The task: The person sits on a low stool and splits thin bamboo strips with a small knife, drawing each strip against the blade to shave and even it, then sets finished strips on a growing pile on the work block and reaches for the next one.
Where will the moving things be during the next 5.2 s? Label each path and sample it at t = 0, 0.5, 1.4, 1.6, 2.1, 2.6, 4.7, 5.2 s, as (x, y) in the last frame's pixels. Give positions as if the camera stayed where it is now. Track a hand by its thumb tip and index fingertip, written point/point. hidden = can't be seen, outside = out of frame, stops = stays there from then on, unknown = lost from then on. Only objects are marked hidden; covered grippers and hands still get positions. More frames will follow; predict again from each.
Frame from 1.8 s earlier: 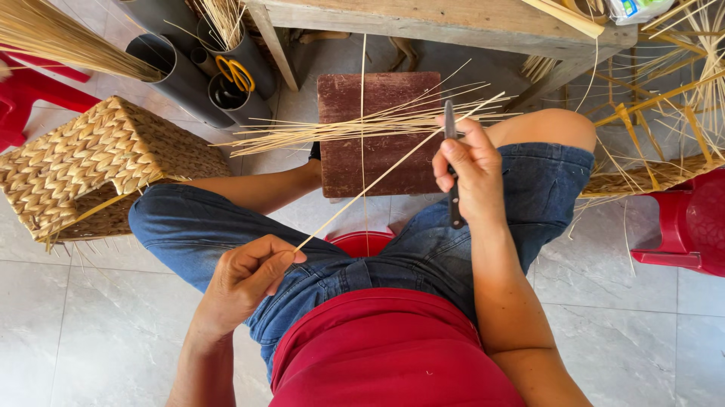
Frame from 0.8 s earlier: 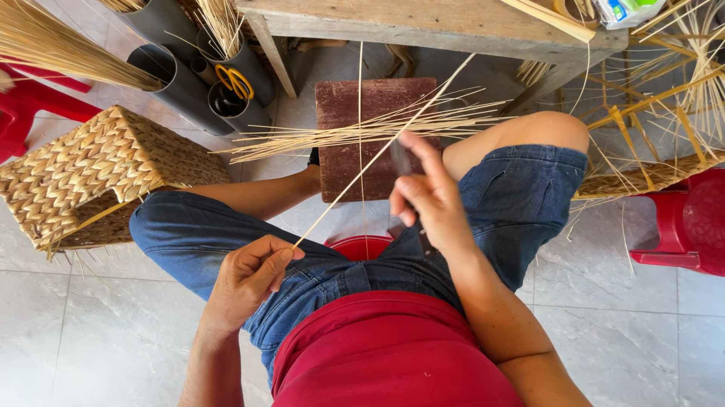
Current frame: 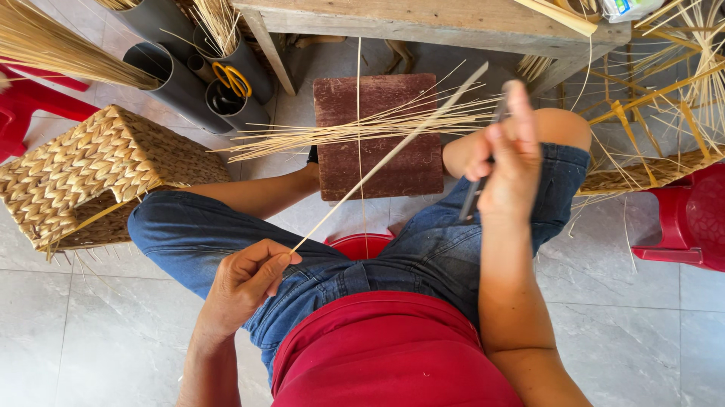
small black-handled knife: (485, 158) (406, 215) (474, 165) (510, 154) (368, 222) (463, 167) (405, 14) (456, 21)
thin bamboo strip: (357, 187) (363, 180) (342, 222) (338, 216) (364, 182) (315, 227) hidden hidden
left hand: (285, 256)/(297, 261) (311, 233)/(322, 238) (301, 254)/(309, 261) (288, 255)/(299, 260) (315, 230)/(323, 236) (288, 244)/(298, 251) unknown
right hand: (495, 129)/(520, 88) (392, 209)/(379, 169) (469, 142)/(462, 120) (518, 124)/(514, 101) (350, 215)/(332, 194) (462, 139)/(452, 121) (405, 20)/(398, 18) outside/(451, 14)

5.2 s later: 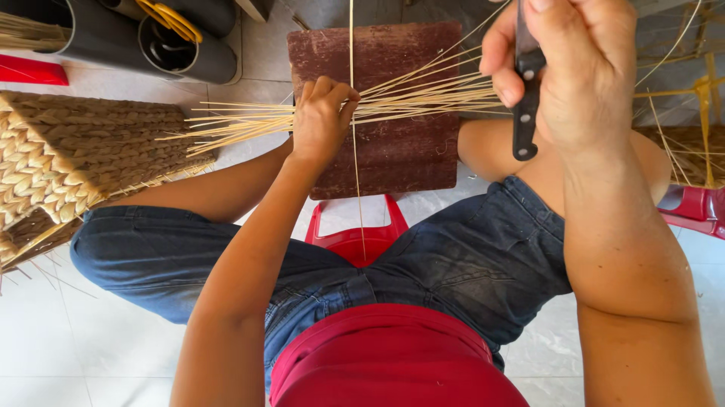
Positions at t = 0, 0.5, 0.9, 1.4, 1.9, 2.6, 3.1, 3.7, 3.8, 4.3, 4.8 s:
small black-handled knife: (528, 57) (551, 53) (605, 38) (510, 52) (535, 37) outside (525, 55) outside outside (491, 109) (502, 87)
thin bamboo strip: hidden hidden (374, 63) (440, 33) (434, 61) (368, 64) (456, 29) (314, 10) outside (357, 11) (413, 31)
left hand: (361, 94)/(360, 88) (376, 78)/(371, 81) (371, 58)/(366, 54) (421, 46)/(432, 36) (402, 90)/(402, 102) (328, 126)/(336, 133) (403, 85)/(405, 92) (291, 64)/(296, 68) outside (303, 16)/(304, 12) (365, 72)/(356, 37)
right hand: outside/(519, 35) outside/(531, 32) outside (489, 27)/outside (515, 9)/outside outside (500, 25)/outside outside outside (459, 84)/(425, 5) (480, 51)/(448, 9)

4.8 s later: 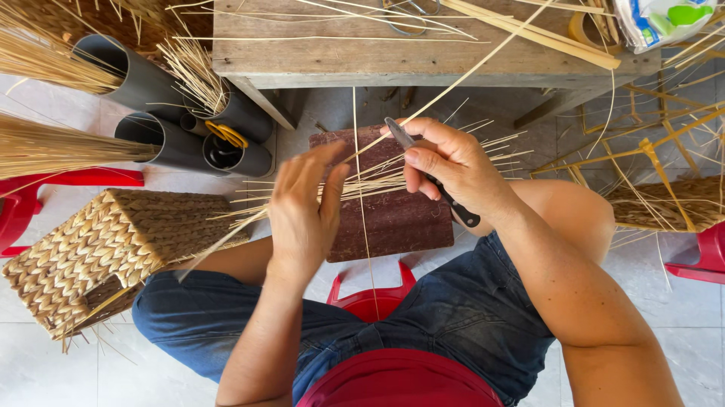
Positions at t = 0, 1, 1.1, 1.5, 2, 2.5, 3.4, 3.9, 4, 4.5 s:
small black-handled knife: (427, 170) (486, 135) (497, 132) (565, 102) (426, 187) (432, 184) (443, 176) (513, 137) (543, 124) (418, 202)
thin bamboo strip: (372, 145) (391, 150) (385, 158) (367, 162) (390, 164) (387, 160) (385, 171) (357, 214) (341, 200) (379, 174)
left hand: (340, 167)/(335, 152) (313, 226)/(328, 230) (302, 229)/(318, 234) (296, 233)/(313, 236) (353, 207)/(372, 216) (357, 195)/(363, 190) (362, 201)/(362, 195) (327, 241)/(334, 240) (317, 236)/(323, 235) (369, 192)/(369, 190)
right hand: (409, 152)/(390, 133) (472, 109)/(456, 84) (488, 102)/(473, 76) (571, 59)/(565, 29) (407, 173)/(382, 146) (410, 166)/(388, 146) (424, 155)/(399, 140) (505, 103)/(489, 79) (534, 85)/(520, 58) (397, 186)/(371, 156)

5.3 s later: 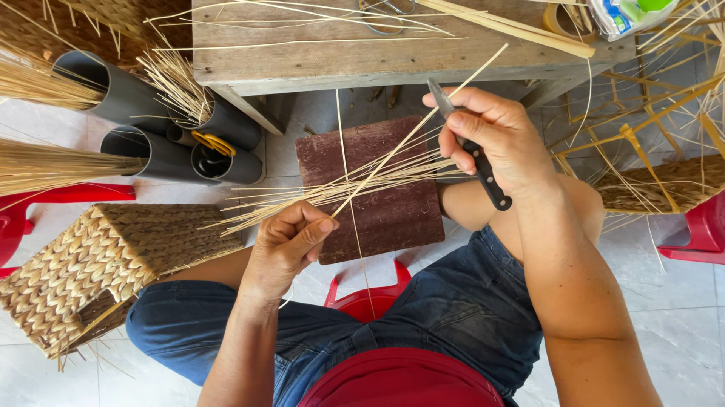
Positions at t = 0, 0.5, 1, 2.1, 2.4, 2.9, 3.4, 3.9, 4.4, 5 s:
small black-handled knife: (468, 142) (543, 94) (469, 117) (391, 104) (374, 262) (391, 294) (392, 295) (394, 300) (417, 317) (445, 348)
thin bamboo strip: (357, 190) (337, 168) (335, 188) hidden hidden hidden hidden hidden hidden hidden
thin bamboo strip: hidden hidden hidden hidden hidden hidden hidden (428, 163) (404, 246) (367, 358)
left hand: (326, 221)/(330, 227) (312, 210)/(313, 216) (324, 196)/(327, 189) (300, 208)/(299, 199) (317, 182)/(313, 180) (337, 181)/(334, 183) (344, 177)/(339, 178) (356, 172)/(351, 172) (359, 272)/(360, 265) (304, 402)/(307, 394)
right hand: (455, 114)/(432, 99) (546, 50)/(541, 17) (435, 119)/(433, 109) (349, 37)/(347, 49) (354, 232)/(339, 234) (379, 272)/(366, 269) (381, 272)/(365, 273) (385, 278)/(368, 267) (414, 306)/(406, 265) (439, 332)/(423, 304)

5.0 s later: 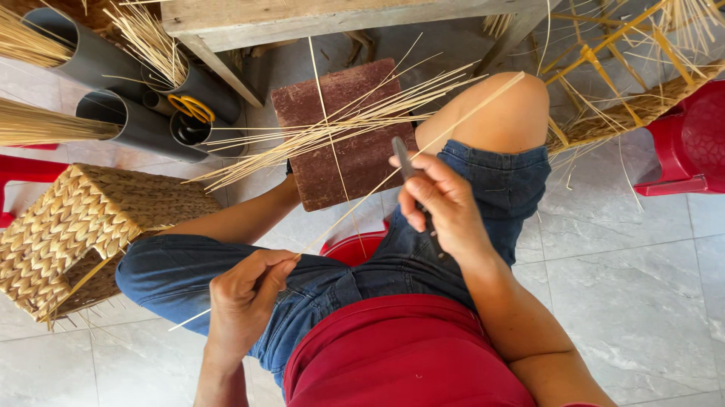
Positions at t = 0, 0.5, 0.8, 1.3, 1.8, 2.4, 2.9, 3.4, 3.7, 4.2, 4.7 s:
small black-handled knife: (419, 198) (565, 153) (446, 211) (396, 209) (404, 197) (357, 246) (404, 200) (539, 135) (369, 232) (427, 186) (521, 142)
thin bamboo strip: (346, 215) (305, 219) (322, 188) (327, 204) (320, 217) (344, 182) (346, 202) (305, 219) (334, 194) (338, 213) (315, 221)
left hand: (289, 264)/(291, 256) (249, 277)/(250, 271) (265, 258)/(265, 254) (274, 259)/(265, 251) (269, 260)/(261, 251) (288, 246)/(284, 239) (289, 259)/(281, 251) (255, 265)/(253, 257) (294, 249)/(295, 243) (282, 270)/(290, 270) (260, 279)/(264, 280)
right hand: (411, 181)/(394, 161) (574, 122)/(575, 99) (441, 193)/(432, 146) (388, 209)/(388, 143) (399, 201)/(377, 169) (353, 251)/(329, 209) (396, 189)/(381, 163) (543, 104)/(539, 77) (362, 229)/(342, 192) (418, 168)/(402, 145) (527, 111)/(520, 84)

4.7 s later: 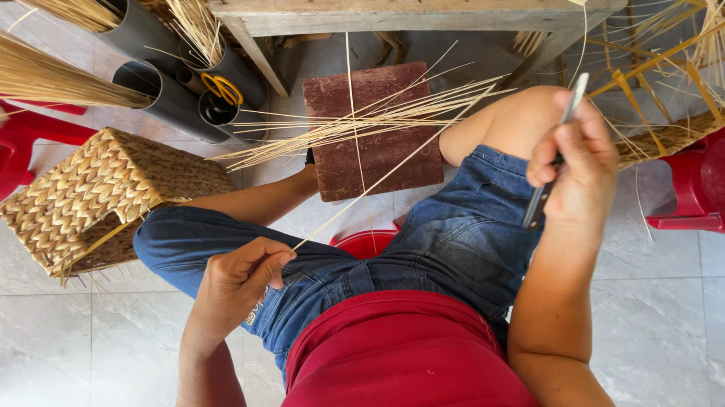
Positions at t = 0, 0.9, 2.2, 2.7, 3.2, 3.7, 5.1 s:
small black-handled knife: (556, 156) (431, 202) (474, 177) (447, 188) (488, 167) (447, 186) (392, 236)
thin bamboo strip: (346, 209) (304, 240) (298, 247) (291, 241) (288, 242) (287, 238) (160, 198)
left hand: (287, 258)/(290, 259) (327, 230)/(333, 215) (316, 239)/(319, 223) (310, 235)/(313, 217) (304, 239)/(308, 218) (301, 233)/(304, 214) outside
right hand: (566, 126)/(562, 100) (420, 188)/(406, 156) (471, 158)/(477, 116) (439, 181)/(450, 118) (484, 143)/(493, 101) (437, 183)/(436, 123) (379, 234)/(352, 212)

